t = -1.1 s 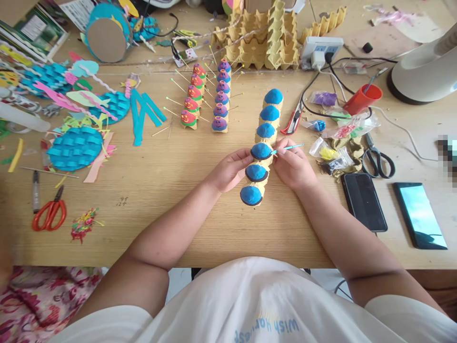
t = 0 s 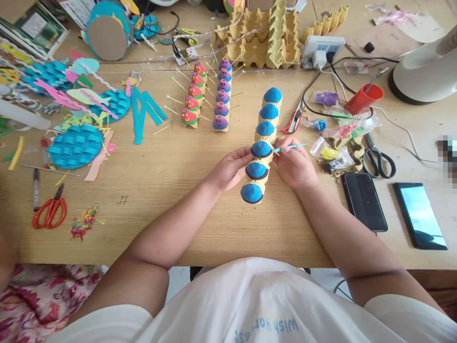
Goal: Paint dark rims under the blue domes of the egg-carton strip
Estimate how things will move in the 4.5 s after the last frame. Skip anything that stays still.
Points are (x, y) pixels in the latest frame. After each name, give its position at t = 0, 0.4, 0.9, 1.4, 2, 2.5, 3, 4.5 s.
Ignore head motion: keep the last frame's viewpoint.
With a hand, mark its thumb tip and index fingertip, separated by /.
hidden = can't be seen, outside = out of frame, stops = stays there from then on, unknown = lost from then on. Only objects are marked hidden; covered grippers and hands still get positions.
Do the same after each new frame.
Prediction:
thin blue brush tool: (290, 147) (290, 148) (289, 148) (288, 148) (287, 153) (285, 156) stops
left hand: (258, 152)/(257, 153) (257, 153)/(257, 152) (258, 152)/(258, 154) (258, 152)/(258, 154) (258, 152)/(256, 155) (258, 152)/(254, 158) (259, 152)/(255, 157) (261, 156)/(258, 163)
right hand: (281, 146)/(285, 151) (279, 146)/(284, 152) (278, 147)/(283, 152) (279, 147)/(284, 152) (270, 154)/(276, 156) (266, 157)/(271, 158) (264, 157)/(271, 161) (264, 158)/(273, 161)

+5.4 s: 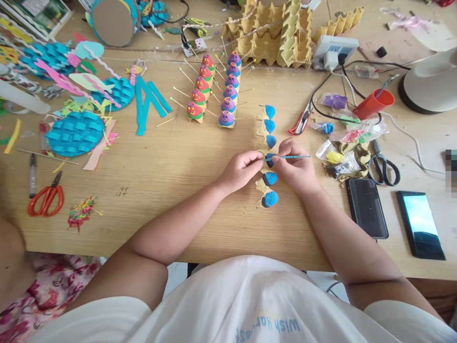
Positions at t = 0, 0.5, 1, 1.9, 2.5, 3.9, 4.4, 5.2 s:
egg-carton strip with blue domes: (268, 153) (270, 155) (271, 154) (272, 153) (271, 147) (267, 137) stops
thin blue brush tool: (291, 157) (290, 156) (292, 156) (292, 156) (299, 155) (293, 157) (295, 156) (299, 145)
left hand: (266, 161)/(262, 168) (268, 163)/(262, 170) (267, 164)/(263, 171) (267, 164)/(263, 171) (269, 158)/(264, 164) (264, 147)/(261, 150) stops
right hand: (271, 158)/(278, 161) (272, 157)/(278, 161) (275, 156)/(281, 160) (273, 156)/(282, 159) (277, 155)/(285, 157) (274, 156)/(280, 159) (276, 154)/(282, 158) (293, 135)/(287, 142)

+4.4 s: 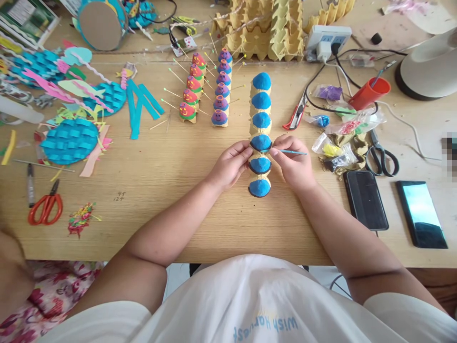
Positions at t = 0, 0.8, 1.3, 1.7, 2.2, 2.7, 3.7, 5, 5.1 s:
thin blue brush tool: (288, 152) (293, 140) (289, 152) (286, 154) (285, 155) (285, 154) (286, 154) (289, 153) (289, 151)
left hand: (256, 145)/(254, 145) (256, 144)/(253, 145) (257, 144)/(255, 146) (249, 137)/(256, 148) (247, 138)/(252, 150) (249, 138)/(251, 148) (253, 140)/(253, 147) stops
right hand: (270, 150)/(277, 154) (287, 130)/(282, 138) (271, 148)/(271, 148) (268, 151)/(268, 149) (267, 152)/(266, 151) (268, 150)/(266, 150) (268, 150)/(267, 149) (271, 148)/(269, 148) (274, 143)/(270, 144)

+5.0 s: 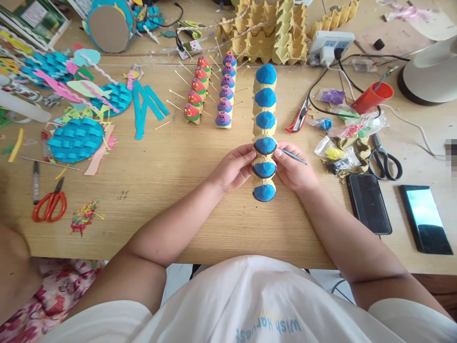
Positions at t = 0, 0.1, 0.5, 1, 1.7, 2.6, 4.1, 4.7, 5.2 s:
egg-carton strip with blue domes: (265, 133) (263, 133) (259, 136) (263, 138) (267, 138) (268, 140) (270, 141) (267, 139) (266, 139)
thin blue brush tool: (293, 155) (292, 153) (303, 143) (297, 145) (296, 140) (300, 144) (297, 146) stops
right hand: (275, 150)/(273, 150) (278, 145)/(273, 146) (295, 136)/(280, 142) (279, 146)/(278, 148) (278, 147)/(281, 147) (288, 146)/(292, 148) (281, 149)/(287, 152) (277, 150)/(286, 153) (281, 150)/(288, 153)

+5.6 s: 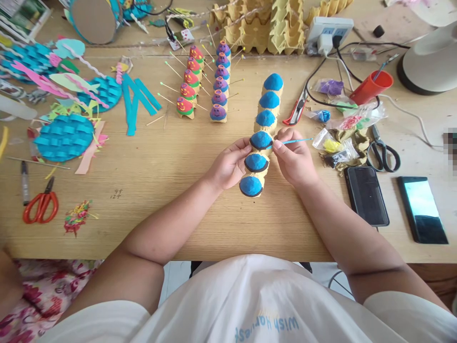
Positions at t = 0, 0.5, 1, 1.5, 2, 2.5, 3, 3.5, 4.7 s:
egg-carton strip with blue domes: (263, 132) (264, 133) (263, 131) (261, 131) (261, 131) (261, 134) (260, 138) (261, 140) (264, 146)
thin blue brush tool: (291, 141) (291, 140) (288, 145) (291, 146) (290, 147) (287, 149) stops
left hand: (250, 145)/(255, 134) (252, 145)/(255, 139) (254, 143)/(255, 142) (256, 142)/(256, 142) (257, 143)/(257, 144) (258, 145)/(256, 146) (257, 148)/(258, 152) (260, 149)/(259, 153) (261, 157)/(259, 161)
right hand: (274, 142)/(283, 145) (275, 141)/(284, 146) (270, 147)/(280, 150) (270, 146)/(280, 151) (268, 146)/(279, 152) (266, 149)/(278, 152) (263, 150)/(277, 152) stops

